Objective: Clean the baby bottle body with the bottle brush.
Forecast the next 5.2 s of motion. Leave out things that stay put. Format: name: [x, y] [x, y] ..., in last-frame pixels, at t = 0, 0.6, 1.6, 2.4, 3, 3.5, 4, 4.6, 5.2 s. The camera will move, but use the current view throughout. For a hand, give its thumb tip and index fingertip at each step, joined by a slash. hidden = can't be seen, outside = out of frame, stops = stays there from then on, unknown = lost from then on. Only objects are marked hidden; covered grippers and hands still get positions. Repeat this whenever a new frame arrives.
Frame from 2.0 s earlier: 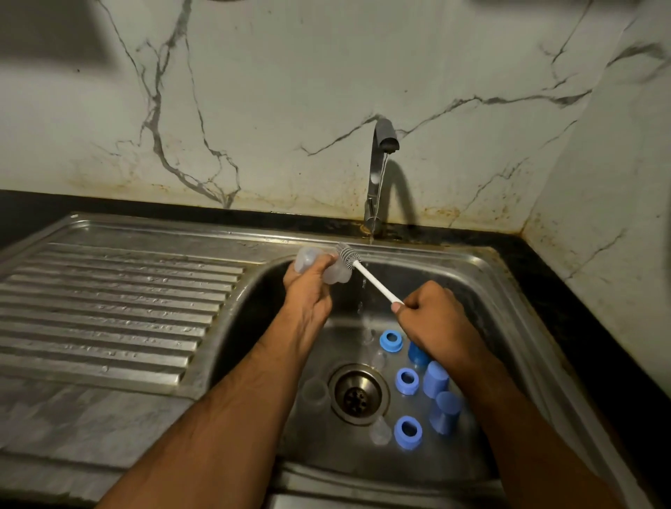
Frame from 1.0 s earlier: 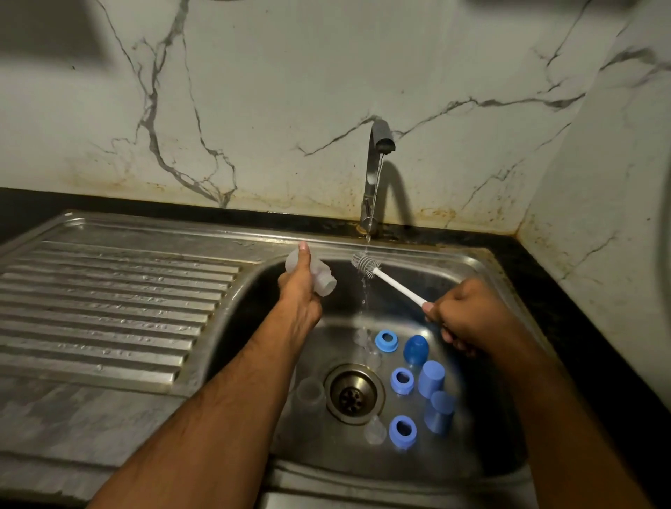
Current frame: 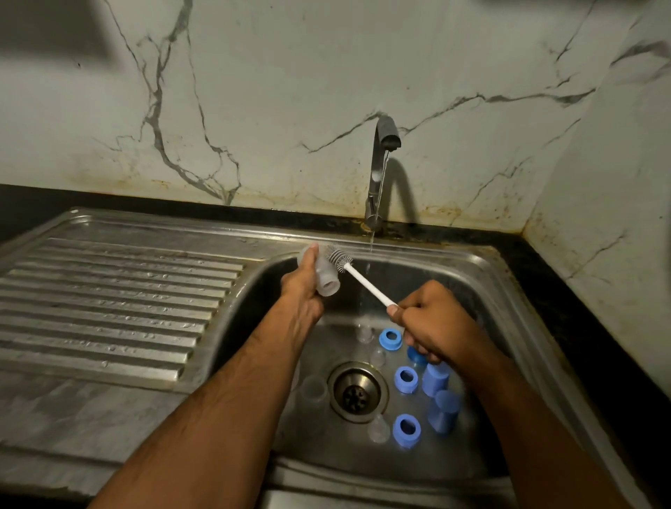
clear baby bottle with blue cartoon print: [321, 272] [307, 268] [317, 274] [313, 272] [317, 272] [317, 274] [314, 271] [336, 278] [343, 278]
white bottle brush with grey bristles: [380, 295] [372, 297] [373, 295] [373, 298] [382, 298] [379, 301] [379, 301] [417, 297] [400, 293]
left hand: [322, 245]/[323, 264] [298, 244]/[305, 261] [309, 246]/[318, 265] [304, 244]/[312, 262] [320, 242]/[318, 259] [308, 250]/[315, 263] [306, 243]/[320, 260] [340, 267]/[333, 263] [350, 278]/[348, 264]
right hand: [391, 303]/[397, 327] [384, 306]/[392, 331] [384, 303]/[391, 329] [384, 307]/[392, 331] [391, 310]/[398, 331] [391, 311]/[400, 335] [391, 311]/[398, 336] [430, 306]/[437, 325] [412, 300]/[418, 317]

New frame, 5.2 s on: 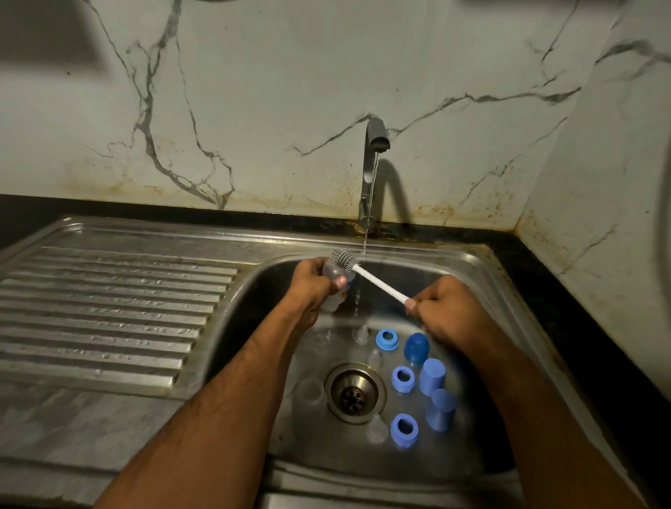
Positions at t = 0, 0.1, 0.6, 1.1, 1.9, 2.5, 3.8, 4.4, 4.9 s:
clear baby bottle with blue cartoon print: [338, 279] [342, 280] [354, 285] [355, 285] [356, 276] [357, 284] [358, 302] [362, 278] [359, 272]
white bottle brush with grey bristles: [394, 293] [402, 291] [408, 292] [414, 291] [423, 282] stops
left hand: [344, 279]/[342, 266] [348, 281]/[347, 265] [360, 286]/[358, 270] [366, 286]/[351, 268] [366, 274]/[343, 265] [351, 272]/[354, 292] [365, 310]/[352, 287] [373, 294]/[353, 272] [370, 290]/[354, 269]
right hand: [406, 299]/[412, 316] [416, 297]/[420, 310] [422, 298]/[427, 312] [427, 298]/[430, 320] [432, 292]/[438, 315] [431, 291]/[433, 311] stops

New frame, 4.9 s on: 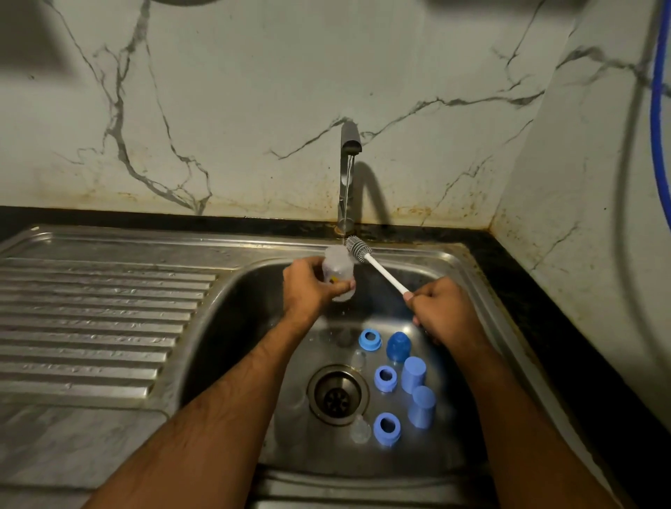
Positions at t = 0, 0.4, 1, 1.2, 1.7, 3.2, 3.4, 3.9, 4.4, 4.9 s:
clear baby bottle with blue cartoon print: [339, 274] [340, 286] [339, 289] [336, 278] [340, 283] [301, 283] [302, 280] [229, 241] [37, 243] [45, 245]
white bottle brush with grey bristles: [396, 283] [396, 285] [396, 282] [397, 284] [397, 283] [386, 323] [387, 322] [307, 302] [100, 276] [97, 277]
left hand: [350, 291]/[333, 272] [348, 301]/[334, 281] [348, 301]/[332, 285] [347, 294]/[331, 275] [350, 297]/[333, 282] [319, 283]/[286, 264] [317, 282]/[293, 257] [243, 246]/[212, 221] [44, 250]/[13, 227] [49, 252]/[22, 232]
right hand: [406, 292]/[411, 309] [407, 291]/[412, 311] [406, 292]/[412, 311] [407, 293]/[412, 312] [407, 292]/[413, 313] [400, 329]/[409, 341] [400, 331]/[412, 344] [318, 310]/[329, 333] [111, 282]/[120, 304] [106, 284]/[110, 304]

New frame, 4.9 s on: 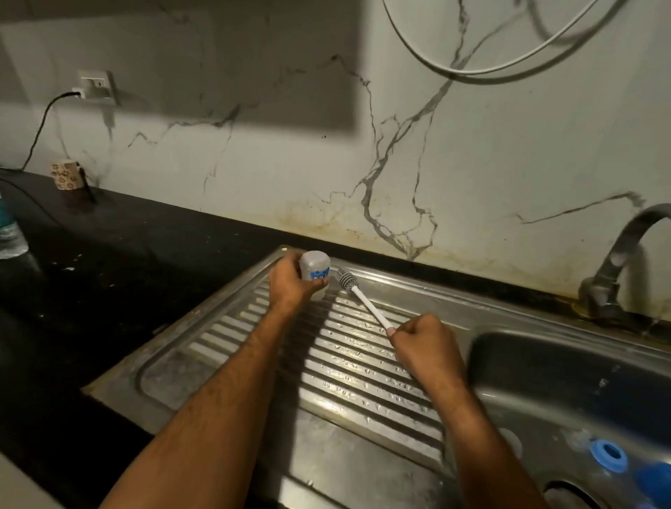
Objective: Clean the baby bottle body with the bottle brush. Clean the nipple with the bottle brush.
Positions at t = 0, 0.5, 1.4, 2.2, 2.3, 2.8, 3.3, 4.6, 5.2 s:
white bottle brush with grey bristles: [382, 318] [387, 319] [570, 405] outside outside outside outside outside outside
clear silicone nipple: [579, 440] [579, 440] [579, 440] [579, 440] [579, 440] [585, 440] [585, 418] [553, 367] [558, 360]
left hand: [326, 280]/[307, 259] [324, 288]/[308, 265] [396, 338]/[382, 312] [598, 420]/[582, 399] [599, 429]/[580, 408] [596, 449]/[591, 429] [584, 409]/[577, 412] [553, 364]/[558, 363] [564, 359]/[573, 354]
right hand: [388, 326]/[390, 346] [394, 327]/[395, 344] [591, 421]/[611, 448] outside outside outside outside outside outside

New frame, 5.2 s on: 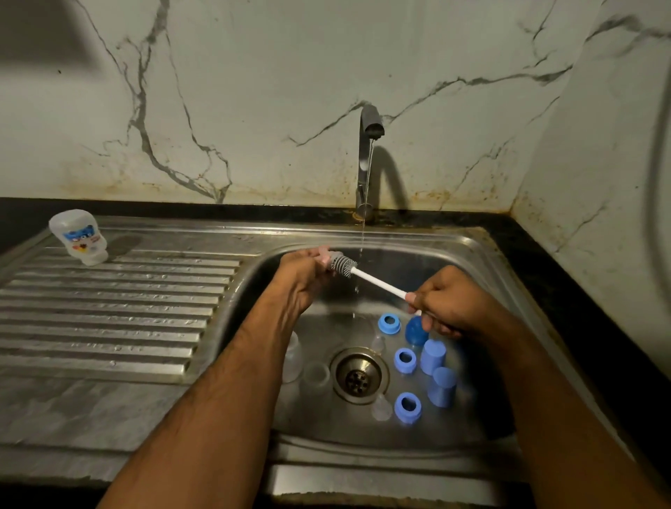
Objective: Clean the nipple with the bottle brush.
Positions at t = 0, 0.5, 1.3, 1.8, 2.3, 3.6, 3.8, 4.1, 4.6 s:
white bottle brush with grey bristles: [395, 291] [388, 291] [390, 287] [390, 286] [389, 290] [389, 292] [386, 299] [387, 292] [382, 292]
clear silicone nipple: [326, 260] [326, 253] [327, 254] [327, 238] [328, 249] [330, 252] [323, 271] [328, 247] [324, 261]
left hand: [327, 258]/[334, 252] [323, 240]/[333, 243] [322, 241]/[332, 247] [324, 229]/[333, 233] [328, 236]/[335, 239] [328, 237]/[338, 242] [326, 252]/[331, 267] [325, 234]/[334, 234] [325, 248]/[331, 251]
right hand: [408, 294]/[412, 315] [397, 294]/[394, 314] [397, 292]/[398, 307] [396, 289]/[390, 309] [399, 291]/[392, 311] [397, 293]/[390, 312] [388, 307]/[397, 313] [397, 291]/[387, 309] [389, 294]/[391, 310]

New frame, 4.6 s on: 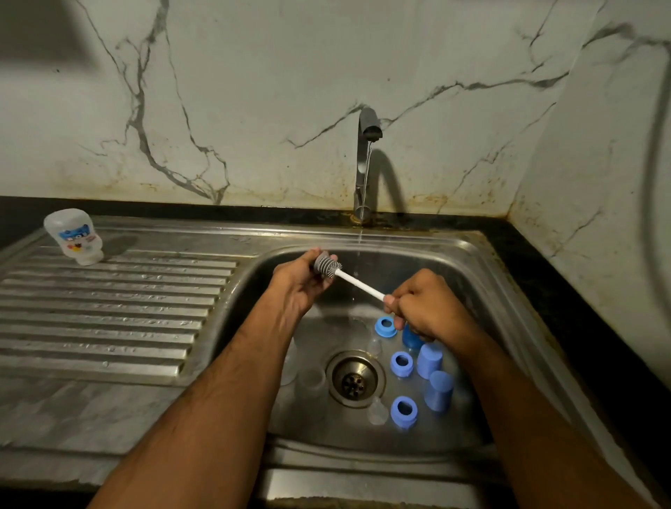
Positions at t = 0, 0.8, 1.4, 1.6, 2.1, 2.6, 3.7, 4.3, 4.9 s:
white bottle brush with grey bristles: [379, 295] [397, 298] [413, 295] [413, 295] [400, 293] [370, 294] [382, 287] [368, 295] [372, 295]
clear silicone nipple: [321, 263] [326, 262] [323, 270] [322, 273] [330, 269] [324, 264] [339, 263] [320, 260] [337, 258]
left hand: [322, 250]/[328, 254] [318, 251]/[328, 251] [334, 271]/[333, 259] [330, 284]/[332, 263] [332, 267]/[327, 263] [331, 266]/[329, 260] [336, 261]/[338, 262] [312, 259]/[322, 253] [343, 256]/[336, 251]
right hand: [386, 297]/[388, 313] [412, 302]/[406, 324] [424, 300]/[420, 320] [424, 300]/[419, 319] [410, 296]/[405, 316] [376, 297]/[385, 315] [387, 290]/[389, 309] [373, 297]/[369, 315] [373, 297]/[367, 311]

